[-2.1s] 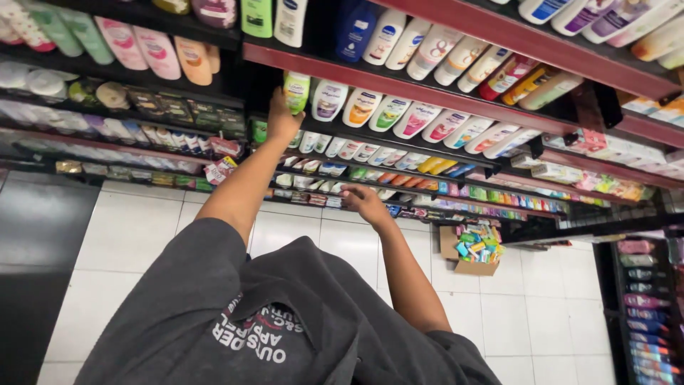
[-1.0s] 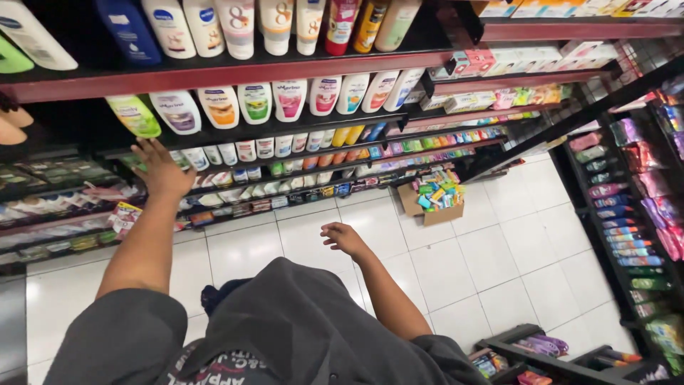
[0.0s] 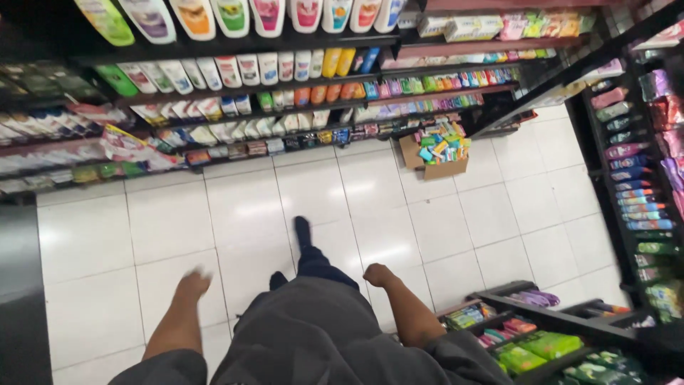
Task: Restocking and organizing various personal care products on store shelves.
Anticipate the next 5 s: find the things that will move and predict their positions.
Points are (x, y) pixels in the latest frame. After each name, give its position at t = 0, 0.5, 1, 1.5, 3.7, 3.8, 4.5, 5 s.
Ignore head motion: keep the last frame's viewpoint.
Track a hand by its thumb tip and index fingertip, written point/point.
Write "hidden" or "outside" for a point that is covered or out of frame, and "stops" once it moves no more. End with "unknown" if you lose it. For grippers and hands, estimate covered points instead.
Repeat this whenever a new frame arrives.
left hand: (226, 272)/(217, 262) (295, 299)/(280, 299) (385, 210)/(376, 202) (358, 230)/(351, 233) unknown
right hand: (363, 276)/(368, 276) (397, 278)/(398, 275) (468, 249)/(465, 249) (456, 216)/(452, 216) outside outside outside outside

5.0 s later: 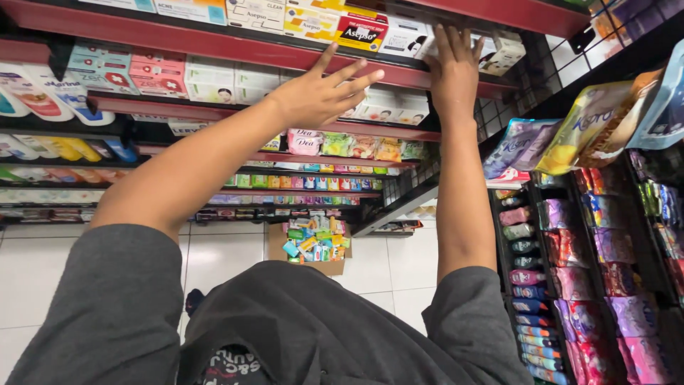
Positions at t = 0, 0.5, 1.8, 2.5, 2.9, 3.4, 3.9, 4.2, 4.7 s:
left hand: (344, 111)/(362, 92) (348, 106)/(360, 87) (336, 126)/(347, 110) (296, 120)/(295, 98) (323, 108)/(320, 69) (325, 111)/(334, 69) (327, 109)/(333, 69) (326, 112)/(326, 70) (199, 95)/(170, 58)
right hand: (430, 58)/(440, 27) (432, 58)/(437, 26) (422, 97)/(472, 78) (397, 151)/(414, 134) (377, 102)/(391, 81) (372, 100)/(372, 76) (370, 99)/(372, 74) (369, 107)/(381, 80) (360, 217)/(365, 201)

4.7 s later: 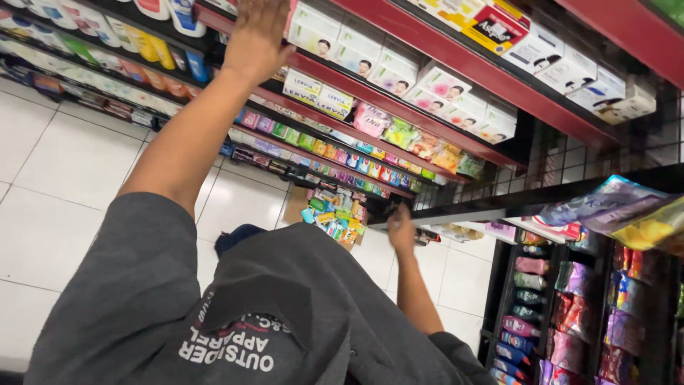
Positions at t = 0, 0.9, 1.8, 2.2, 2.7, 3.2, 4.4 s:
left hand: (295, 48)/(282, 3) (254, 115)/(261, 104) (257, 84)/(272, 54) (271, 75)/(275, 50) (266, 69)/(272, 51) (257, 86)/(272, 52) (256, 24)/(251, 2)
right hand: (392, 218)/(403, 204) (293, 235)/(301, 220) (316, 148)/(323, 129) (331, 113)/(346, 87) (329, 112)/(346, 90) (308, 105)/(323, 80) (294, 111)/(304, 82)

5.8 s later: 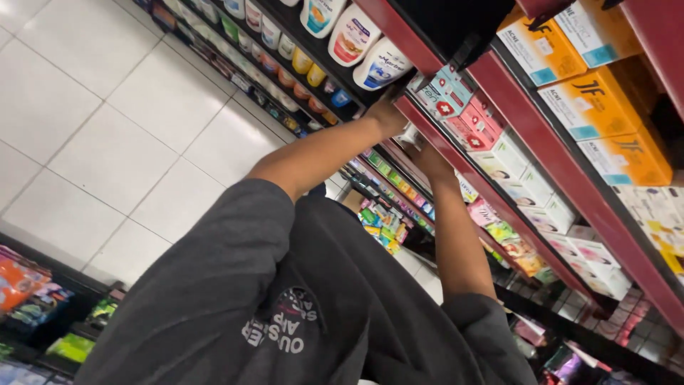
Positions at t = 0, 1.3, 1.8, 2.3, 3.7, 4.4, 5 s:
left hand: (407, 117)/(422, 95) (406, 107)/(409, 90) (381, 119)/(396, 102) (388, 131)/(388, 121) (452, 333)/(455, 329) (512, 345)/(512, 341) (517, 354)/(514, 346)
right hand: (404, 147)/(418, 125) (426, 167)/(437, 155) (435, 189)/(448, 176) (445, 192)/(459, 186) (423, 384)/(426, 382) (522, 368)/(516, 364) (553, 369)/(547, 362)

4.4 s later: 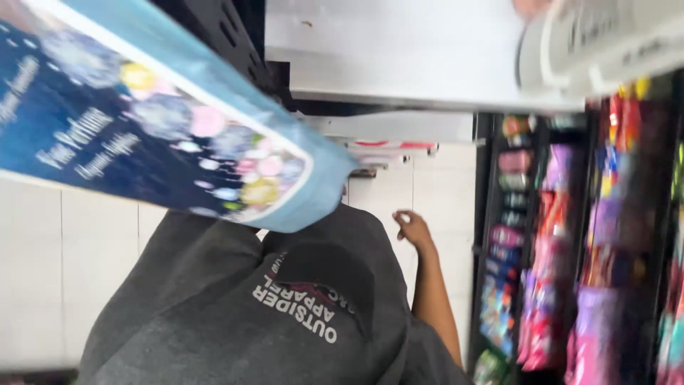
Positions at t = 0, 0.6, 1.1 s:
left hand: (341, 200)/(347, 195) (404, 202)/(402, 195) (414, 185)/(411, 181)
right hand: (393, 215)/(396, 214) (457, 189)/(458, 185) (457, 169)/(453, 163)

